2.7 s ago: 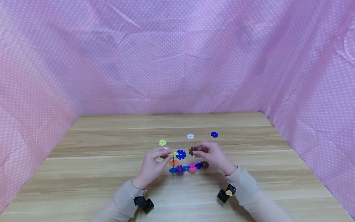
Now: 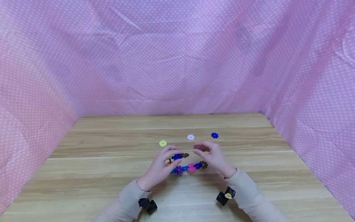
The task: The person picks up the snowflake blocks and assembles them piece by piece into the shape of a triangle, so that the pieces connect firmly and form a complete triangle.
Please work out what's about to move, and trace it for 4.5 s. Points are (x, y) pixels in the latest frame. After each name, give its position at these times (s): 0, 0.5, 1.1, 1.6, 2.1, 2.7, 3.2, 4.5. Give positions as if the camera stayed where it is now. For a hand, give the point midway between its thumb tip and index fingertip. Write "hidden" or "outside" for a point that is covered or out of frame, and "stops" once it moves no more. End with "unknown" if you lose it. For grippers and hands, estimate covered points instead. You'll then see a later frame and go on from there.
blue snowflake block: (215, 135) (215, 135) (215, 135) (214, 137) (209, 139) (200, 150) (195, 154) (192, 155)
right hand: (192, 149) (216, 131) (214, 134) (211, 139) (206, 145) (198, 150) (193, 155) (190, 155)

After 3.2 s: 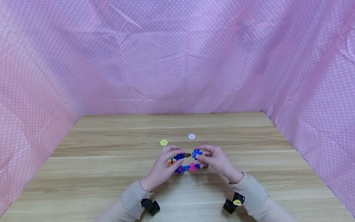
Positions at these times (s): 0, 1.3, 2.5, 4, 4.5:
multicolored snowflake block assembly: (184, 168) (184, 168) (169, 173) (160, 175) (160, 174)
brown snowflake block: (187, 155) (187, 156) (170, 158) (161, 162) (161, 159)
blue snowflake block: (197, 154) (194, 155) (177, 159) (168, 164) (169, 160)
white snowflake block: (165, 149) (165, 149) (165, 149) (175, 155) (181, 154)
left hand: (184, 158) (186, 160) (167, 161) (156, 165) (157, 161)
right hand: (195, 155) (191, 154) (189, 150) (172, 159) (176, 159)

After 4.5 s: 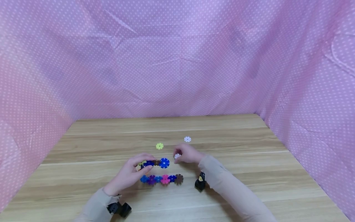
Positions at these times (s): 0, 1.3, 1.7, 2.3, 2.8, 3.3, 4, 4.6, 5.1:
multicolored snowflake block assembly: (156, 178) (162, 177) (163, 178) (164, 178) (164, 182) (165, 183) (164, 179) stops
brown snowflake block: (156, 162) (163, 158) (165, 158) (166, 158) (166, 159) (167, 160) (165, 157) stops
blue snowflake block: (164, 163) (171, 157) stops
left hand: (153, 165) (159, 160) (161, 160) (164, 160) (165, 161) (166, 162) (163, 160) stops
right hand: (172, 162) (180, 159) (179, 159) (179, 157) (178, 157) (178, 158) (183, 152) (191, 142) (188, 140)

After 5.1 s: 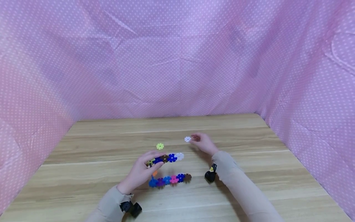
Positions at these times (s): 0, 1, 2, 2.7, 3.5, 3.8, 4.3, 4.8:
white snowflake block: (188, 139) (190, 145) (193, 149) (190, 152) (188, 156) stops
right hand: (189, 140) (188, 151) (192, 151) (188, 152) (186, 157) stops

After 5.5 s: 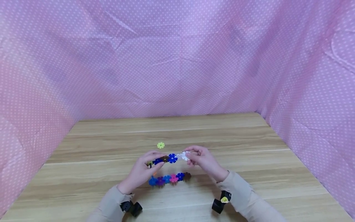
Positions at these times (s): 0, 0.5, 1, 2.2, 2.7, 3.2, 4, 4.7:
multicolored snowflake block assembly: (164, 179) (153, 176) (135, 176) (136, 178) (138, 179) (142, 178) (168, 171) (186, 172)
brown snowflake block: (165, 159) (151, 154) (128, 152) (130, 154) (133, 155) (136, 152) (156, 149) (174, 166)
blue snowflake block: (172, 158) (158, 153) (136, 149) (137, 151) (140, 152) (143, 150) (160, 144) (176, 161)
white snowflake block: (179, 155) (165, 151) (143, 146) (144, 147) (147, 148) (150, 146) (164, 140) (178, 156)
white snowflake block: (186, 155) (172, 149) (149, 142) (151, 144) (153, 145) (156, 143) (169, 136) (180, 150)
yellow-green snowflake block: (161, 145) (161, 145) (161, 145) (176, 156) (187, 159) (189, 159) (190, 147) (196, 144)
left hand: (164, 161) (148, 157) (125, 153) (126, 153) (129, 155) (133, 153) (151, 149) (172, 170)
right hand: (183, 155) (182, 151) (169, 151) (178, 161) (189, 163) (187, 163) (185, 148) (194, 146)

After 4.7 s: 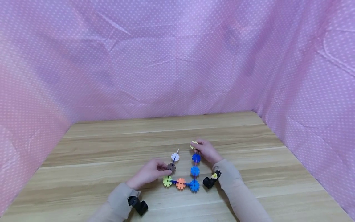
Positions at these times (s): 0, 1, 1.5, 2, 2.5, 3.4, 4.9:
brown snowflake block: (171, 168) (172, 170) (174, 169) (175, 169) (176, 171) (175, 175) (169, 176)
white snowflake block: (177, 151) (177, 151) (181, 149) (182, 150) (183, 151) (183, 156) (173, 157)
yellow-green snowflake block: (194, 145) (189, 145) (186, 145) (187, 145) (186, 146) (186, 151) (175, 153)
left hand: (170, 173) (176, 160) (178, 159) (179, 160) (180, 160) (180, 163) (173, 150)
right hand: (192, 147) (188, 147) (186, 144) (186, 144) (185, 145) (184, 151) (183, 159)

